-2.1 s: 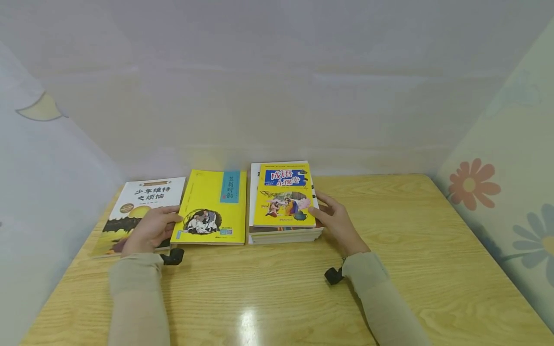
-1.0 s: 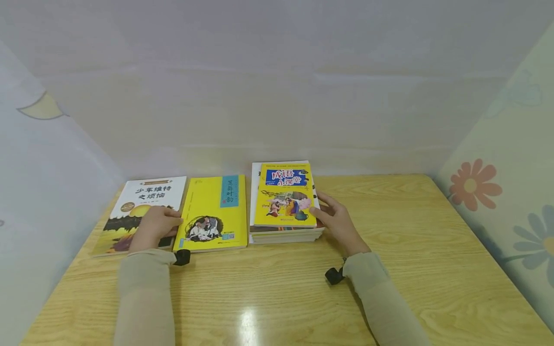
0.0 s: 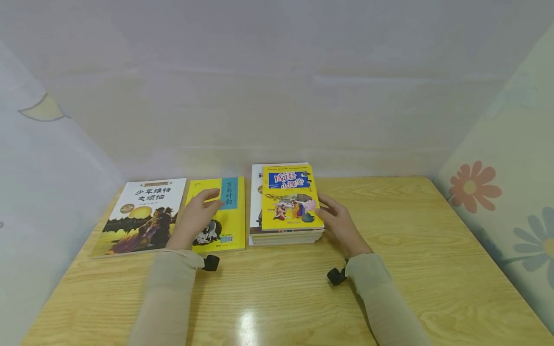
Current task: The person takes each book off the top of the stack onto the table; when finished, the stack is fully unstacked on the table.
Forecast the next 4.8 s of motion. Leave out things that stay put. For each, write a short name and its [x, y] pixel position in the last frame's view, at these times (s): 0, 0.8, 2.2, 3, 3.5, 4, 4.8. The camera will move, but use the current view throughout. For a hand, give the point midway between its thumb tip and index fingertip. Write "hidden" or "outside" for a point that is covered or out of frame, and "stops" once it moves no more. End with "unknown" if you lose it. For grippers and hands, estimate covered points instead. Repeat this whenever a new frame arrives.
small yellow cartoon book: [290, 197] [293, 199] [351, 191] [337, 202] [337, 203] [334, 196] [334, 196]
white book with a scientist and telescope on the cover: [257, 197] [257, 197] [257, 197] [257, 197] [257, 197] [257, 197] [284, 197]
left hand: [213, 195] [248, 203] [248, 204] unknown
right hand: [308, 200] [311, 201] [371, 196] [355, 204] [355, 201] [324, 197] [307, 205]

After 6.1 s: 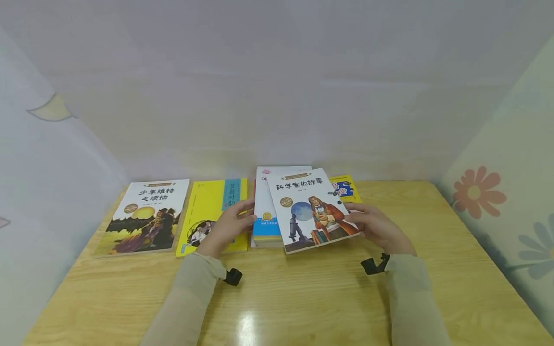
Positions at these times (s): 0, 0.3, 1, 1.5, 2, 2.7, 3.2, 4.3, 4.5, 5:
white book with a scientist and telescope on the cover: [312, 209] [323, 206] [387, 194] [401, 204] [395, 208] stops
white and blue book marked 400: [267, 204] [267, 204] [267, 204] [267, 204] [267, 204] [267, 204] [267, 204] [280, 201] [277, 201] [264, 203]
left hand: [250, 207] [250, 207] [250, 208] [250, 208] [249, 208] [250, 208] [251, 207] [249, 209] [248, 210] [238, 211]
right hand: [336, 211] [348, 206] [415, 200] [434, 208] [423, 212] [425, 216] [389, 193] [311, 207] stops

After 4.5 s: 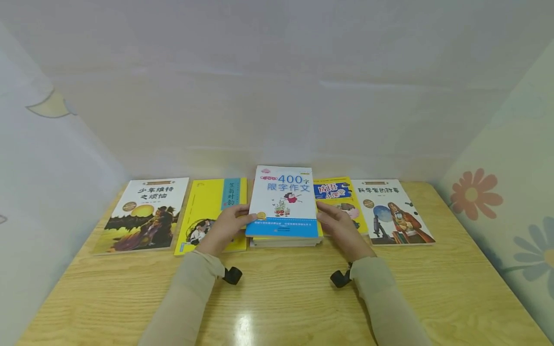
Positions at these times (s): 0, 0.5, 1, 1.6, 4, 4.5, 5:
white and blue book marked 400: [283, 201] [273, 203] [273, 203] [254, 204] hidden hidden [82, 330]
left hand: [247, 210] [238, 211] [239, 211] [215, 215] unknown

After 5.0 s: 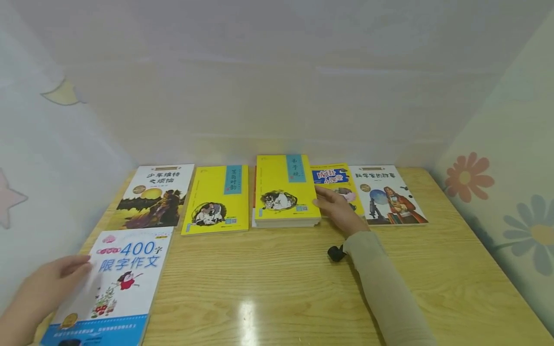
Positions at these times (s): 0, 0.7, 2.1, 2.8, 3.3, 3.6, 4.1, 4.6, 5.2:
glossy yellow book with a blue three-character title strip: [287, 187] [287, 187] [286, 182] [257, 178] [233, 195] [224, 225] [203, 272] [195, 295] [195, 305]

